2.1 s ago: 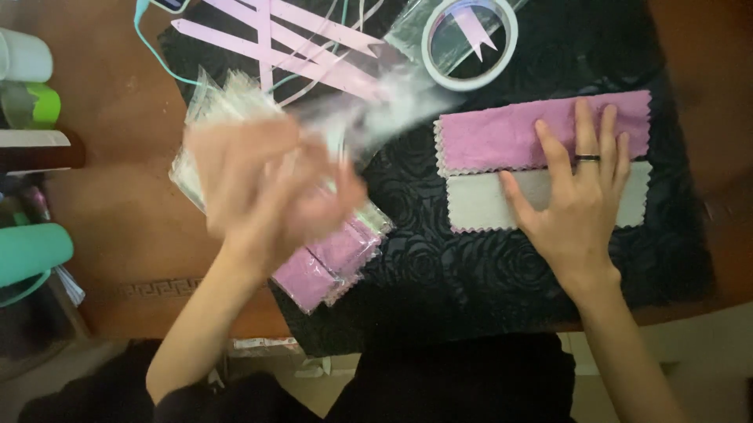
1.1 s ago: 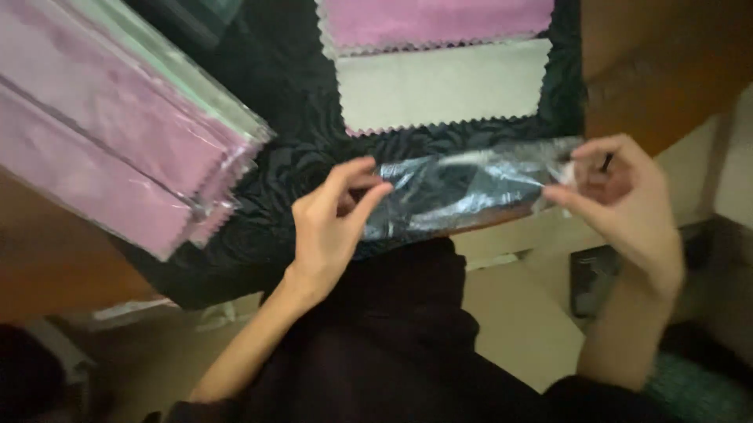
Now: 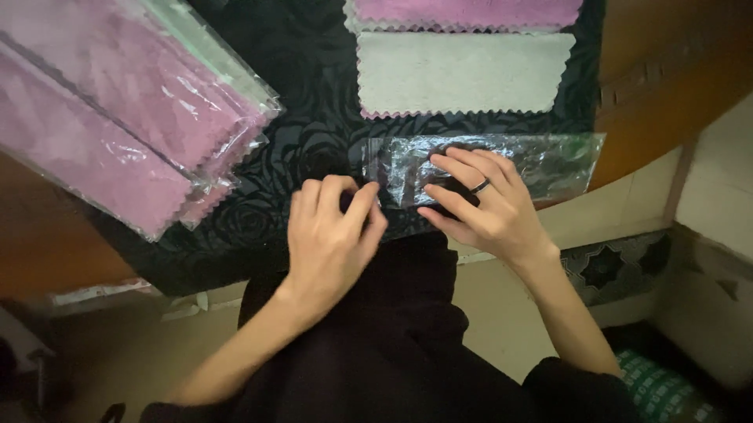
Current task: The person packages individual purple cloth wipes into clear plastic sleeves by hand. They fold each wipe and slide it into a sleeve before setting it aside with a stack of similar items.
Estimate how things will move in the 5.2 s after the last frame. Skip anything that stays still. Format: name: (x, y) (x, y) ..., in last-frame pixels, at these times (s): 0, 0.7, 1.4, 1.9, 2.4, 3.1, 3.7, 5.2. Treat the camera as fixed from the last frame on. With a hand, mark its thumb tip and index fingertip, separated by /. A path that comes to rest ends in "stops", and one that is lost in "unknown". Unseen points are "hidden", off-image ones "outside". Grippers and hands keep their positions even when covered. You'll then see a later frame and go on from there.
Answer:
clear plastic sleeve: (485, 169) (488, 176) (491, 184) (515, 174) (517, 165) (520, 179) (531, 193) (534, 176)
purple cloth wipe: (465, 12) (465, 12) (465, 12) (465, 12) (472, 47) (365, 180) (382, 193) (394, 163)
left hand: (370, 203)/(374, 191) (388, 181)/(393, 172) (401, 181)/(403, 185) unknown
right hand: (420, 200)/(427, 188) (396, 193)/(406, 169) (394, 207)/(399, 168) (423, 216)/(429, 186) (429, 191)/(429, 182) (433, 190)/(427, 193) (433, 190)/(417, 195) (443, 189)/(435, 197)

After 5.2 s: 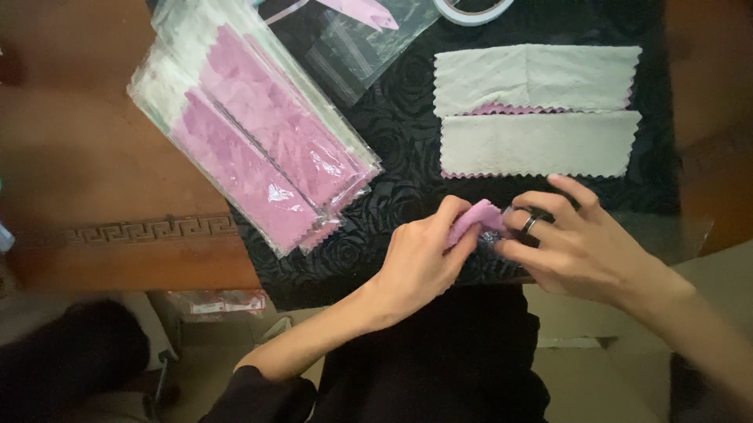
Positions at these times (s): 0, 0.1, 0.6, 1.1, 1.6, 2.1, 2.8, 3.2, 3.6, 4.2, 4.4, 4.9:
clear plastic sleeve: (606, 233) (605, 235) (514, 260) (545, 230) (548, 230) (547, 247) (507, 238) (522, 257) (528, 291) (529, 318) (531, 311) (526, 311)
purple cloth wipe: (473, 220) (469, 219) (462, 225) (472, 232) (480, 238) (480, 240) (469, 234) (482, 244) (495, 256) (490, 247) (484, 222) (449, 234)
left hand: (476, 231)/(468, 216) (466, 226)/(465, 212) (464, 232)/(455, 223) (470, 236)/(481, 202) (494, 219)/(496, 212) (492, 206)/(498, 216) (487, 209)/(477, 211) (506, 237)/(466, 204) (480, 248)/(462, 248) (489, 293)/(493, 276) (491, 264)/(478, 227) (455, 280)/(425, 277)
right hand: (514, 240)/(506, 246) (517, 235)/(509, 247) (510, 228)/(501, 242) (510, 236)/(514, 207) (520, 225)/(508, 190) (529, 225)/(506, 191) (516, 210)/(507, 175) (508, 243)/(492, 199) (523, 266)/(491, 208) (528, 291)/(532, 227) (528, 295)/(551, 218) (515, 298)/(518, 269)

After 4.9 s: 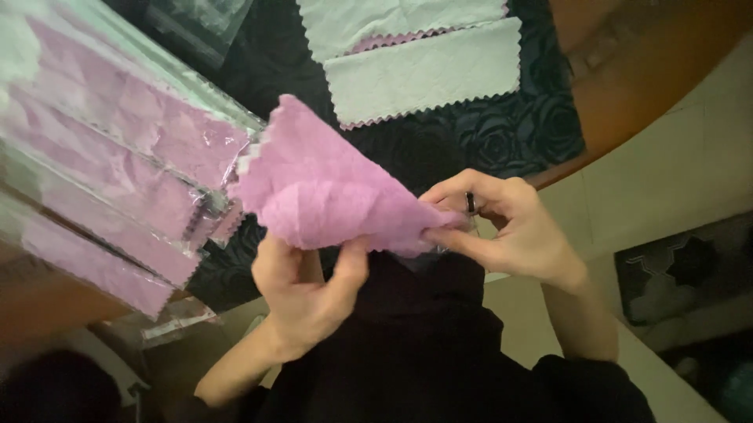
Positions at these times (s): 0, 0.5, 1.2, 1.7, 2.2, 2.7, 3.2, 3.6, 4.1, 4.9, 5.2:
clear plastic sleeve: (435, 249) (432, 242) (424, 227) (468, 185) (452, 184) (435, 221) (433, 251) (383, 273) (384, 301) (375, 260) (366, 252)
purple cloth wipe: (335, 188) (378, 188) (256, 170) (292, 178) (328, 182) (341, 200) (340, 206) (317, 276) (324, 320) (339, 260) (323, 282)
left hand: (360, 236)/(325, 240) (402, 281)/(363, 225) (288, 222)/(198, 269) (358, 216)/(304, 92) (305, 177)/(287, 103) (294, 192)/(269, 165) (297, 199)/(275, 189) (320, 345)/(159, 343) (331, 328)/(317, 290) (283, 315)/(243, 259) (309, 407)/(234, 302)
right hand: (424, 239)/(420, 208) (410, 269)/(404, 225) (355, 264)/(360, 218) (408, 212)/(387, 148) (395, 210)/(383, 168) (394, 274)/(393, 224) (389, 286)/(397, 236) (382, 282)/(369, 246) (381, 300)/(356, 271) (368, 300)/(370, 236) (377, 260)/(365, 240)

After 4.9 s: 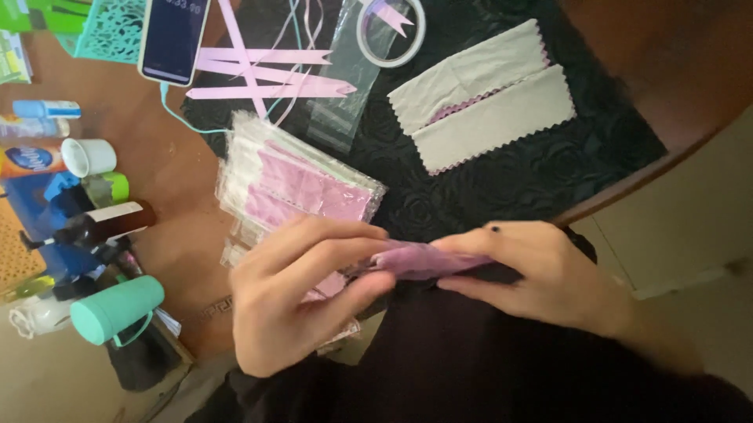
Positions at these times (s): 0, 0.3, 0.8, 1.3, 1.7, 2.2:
clear plastic sleeve: (435, 258) (437, 258) (455, 249) (455, 237) (426, 268) (319, 290)
purple cloth wipe: (418, 260) (415, 275) (431, 262) (439, 243) (432, 277) (343, 271)
left hand: (392, 272)/(377, 256) (402, 301)/(376, 269) (428, 338)/(429, 243) (419, 243)/(414, 240) outside/(405, 293) (215, 411)/(268, 333)
right hand: (445, 288)/(438, 249) (445, 263)/(434, 251) (458, 258)/(443, 239) (455, 261)/(446, 230) (432, 281)/(423, 231) (409, 260)/(403, 248)

